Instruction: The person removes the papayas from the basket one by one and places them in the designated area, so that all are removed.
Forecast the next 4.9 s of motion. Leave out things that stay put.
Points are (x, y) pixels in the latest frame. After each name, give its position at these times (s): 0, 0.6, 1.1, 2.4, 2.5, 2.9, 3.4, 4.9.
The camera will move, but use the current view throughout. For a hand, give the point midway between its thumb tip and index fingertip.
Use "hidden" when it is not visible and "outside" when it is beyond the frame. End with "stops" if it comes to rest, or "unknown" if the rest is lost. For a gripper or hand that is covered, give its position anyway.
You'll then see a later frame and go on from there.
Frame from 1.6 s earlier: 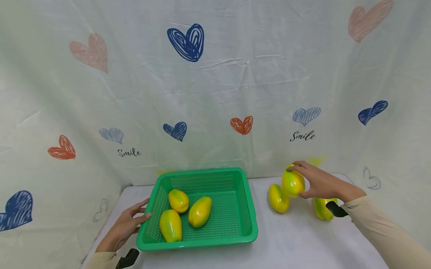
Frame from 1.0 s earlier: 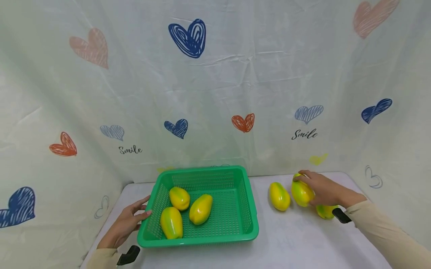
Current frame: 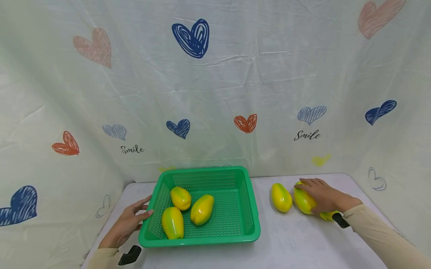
right hand: (303, 203) (303, 198) (296, 182) (233, 197) (230, 198) (220, 202) (213, 207) (198, 216)

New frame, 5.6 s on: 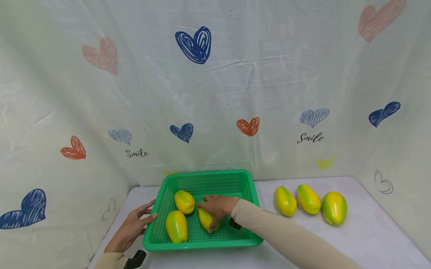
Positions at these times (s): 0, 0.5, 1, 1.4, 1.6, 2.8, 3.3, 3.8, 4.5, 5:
yellow-green papaya: (207, 217) (209, 214) (221, 204) (237, 197) (248, 195) (295, 223) (297, 235) (297, 234) (292, 235) (284, 234)
right hand: (200, 223) (204, 220) (216, 210) (232, 204) (242, 200) (289, 227) (290, 240) (290, 241) (291, 238) (281, 220)

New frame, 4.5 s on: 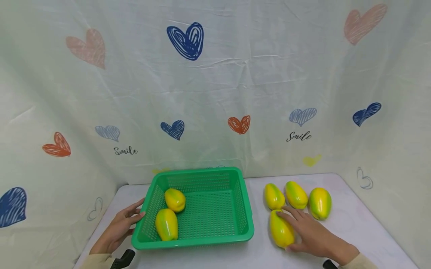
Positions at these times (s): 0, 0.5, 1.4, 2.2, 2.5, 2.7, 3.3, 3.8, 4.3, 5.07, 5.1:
yellow-green papaya: (175, 200) (175, 200) (175, 200) (175, 200) (175, 200) (175, 200) (175, 200) (174, 200) (179, 202) (193, 210) (194, 210)
right hand: (279, 233) (270, 216) (221, 201) (197, 203) (189, 205) (185, 207) (178, 203) (170, 207) (173, 208) (186, 215) (187, 215)

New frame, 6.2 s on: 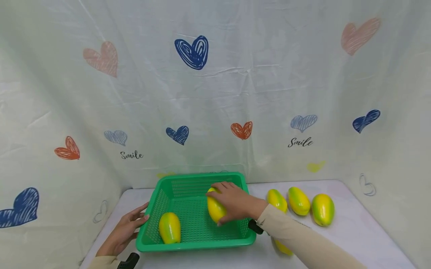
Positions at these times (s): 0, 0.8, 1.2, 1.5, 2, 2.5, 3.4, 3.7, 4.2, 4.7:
yellow-green papaya: (217, 205) (252, 199) (273, 202) (290, 208) (306, 222) (309, 231) (305, 233) (303, 231) (301, 229) (299, 226)
right hand: (209, 212) (245, 204) (268, 208) (285, 214) (302, 228) (306, 239) stops

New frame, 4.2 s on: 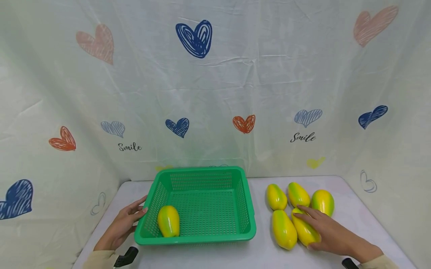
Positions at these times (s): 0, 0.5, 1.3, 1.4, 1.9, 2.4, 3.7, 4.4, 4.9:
right hand: (299, 236) (302, 236) (280, 230) (278, 229) (261, 226) (239, 221) (189, 219) (170, 223) (165, 226)

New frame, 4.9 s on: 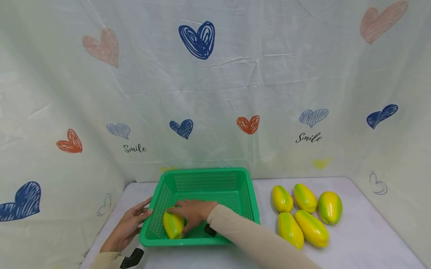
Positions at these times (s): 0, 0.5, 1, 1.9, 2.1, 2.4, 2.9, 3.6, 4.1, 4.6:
yellow-green papaya: (173, 223) (173, 223) (183, 217) (219, 205) (226, 205) (235, 204) (254, 203) (283, 205) (308, 211) (328, 218)
right hand: (169, 228) (168, 227) (177, 221) (213, 211) (221, 211) (231, 211) (251, 209) (280, 211) (305, 219) (326, 229)

